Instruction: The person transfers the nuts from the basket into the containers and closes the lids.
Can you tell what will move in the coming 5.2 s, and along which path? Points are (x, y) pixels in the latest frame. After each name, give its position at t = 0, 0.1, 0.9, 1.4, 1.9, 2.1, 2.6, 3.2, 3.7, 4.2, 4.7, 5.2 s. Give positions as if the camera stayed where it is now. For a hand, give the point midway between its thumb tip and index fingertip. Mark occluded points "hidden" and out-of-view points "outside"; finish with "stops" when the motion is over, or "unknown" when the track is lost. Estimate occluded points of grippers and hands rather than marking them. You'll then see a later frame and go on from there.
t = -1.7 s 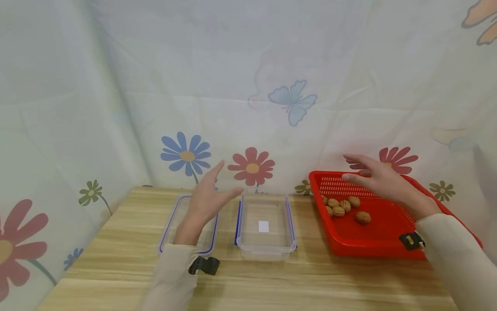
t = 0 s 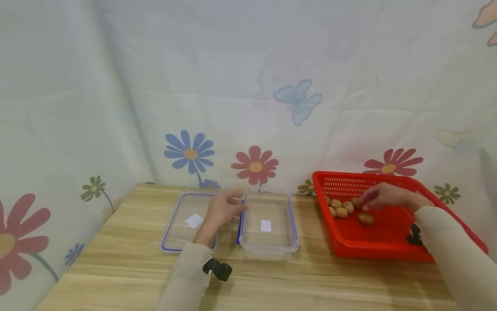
brown walnut: (366, 219) (366, 219) (366, 218) (356, 200) (332, 184) (325, 183) (306, 185) (285, 198) (272, 207) (262, 220) (256, 234) (253, 242)
right hand: (352, 206) (353, 208) (354, 212) (344, 196) (323, 182) (316, 181) (299, 181) (279, 193) (266, 202) (256, 216) (250, 229) (248, 237)

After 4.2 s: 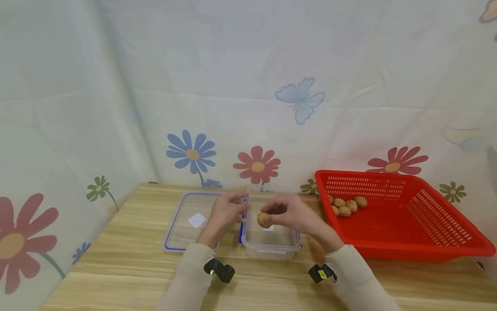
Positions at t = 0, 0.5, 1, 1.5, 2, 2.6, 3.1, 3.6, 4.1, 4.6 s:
brown walnut: (264, 219) (258, 234) (256, 242) stops
right hand: (257, 215) (252, 229) (250, 236) (251, 238) (252, 230) (269, 209) (289, 189) (311, 178) (325, 176) (335, 180)

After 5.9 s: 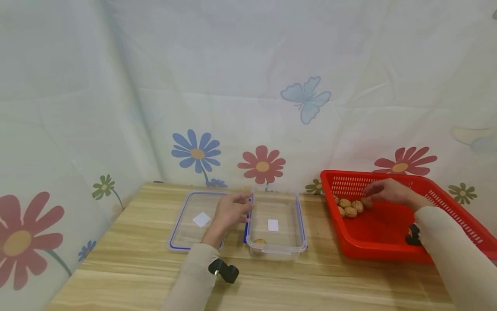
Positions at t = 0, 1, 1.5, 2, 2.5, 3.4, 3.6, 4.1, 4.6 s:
brown walnut: (367, 203) (370, 208) (367, 194) (357, 183) (341, 179) (304, 197) (296, 204) (283, 220) (277, 235)
right hand: (357, 196) (357, 204) (353, 189) (344, 179) (331, 174) (297, 193) (289, 199) (275, 215) (269, 230)

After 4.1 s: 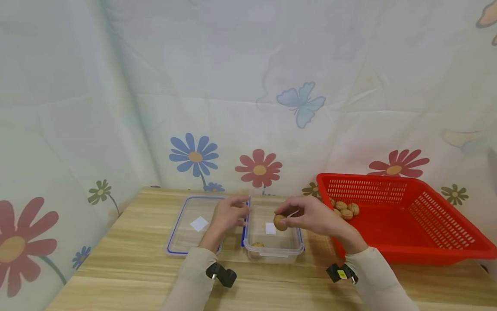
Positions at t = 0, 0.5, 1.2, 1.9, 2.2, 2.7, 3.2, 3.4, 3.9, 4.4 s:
brown walnut: (280, 222) (275, 237) (272, 244) (271, 245) stops
right hand: (273, 218) (267, 232) (265, 240) (265, 244) (266, 243) (268, 231) (284, 211) (291, 202) (308, 192) (324, 188)

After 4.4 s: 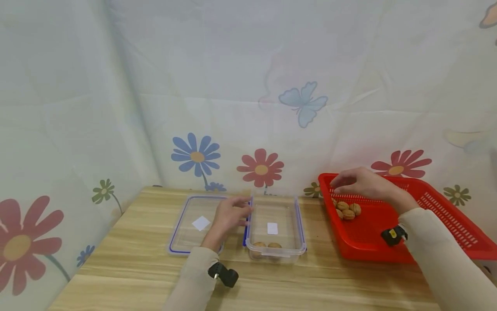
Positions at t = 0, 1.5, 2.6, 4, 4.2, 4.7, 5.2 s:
brown walnut: (355, 209) (355, 209) (355, 203) (318, 196) (309, 206) (293, 226) (287, 236)
right hand: (326, 188) (345, 204) (345, 200) (312, 196) (302, 204) (286, 225) (279, 235)

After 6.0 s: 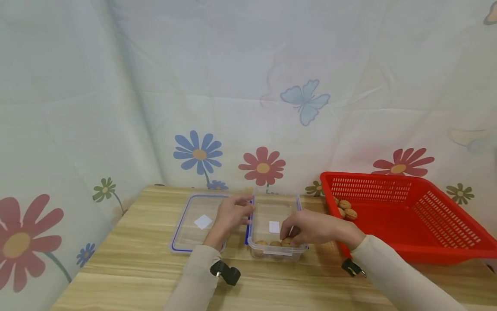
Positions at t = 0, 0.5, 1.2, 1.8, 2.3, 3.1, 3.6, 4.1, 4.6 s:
right hand: (280, 242) (281, 244) (283, 236) (300, 210) (322, 192) (337, 193) (338, 203) (339, 210) (339, 212)

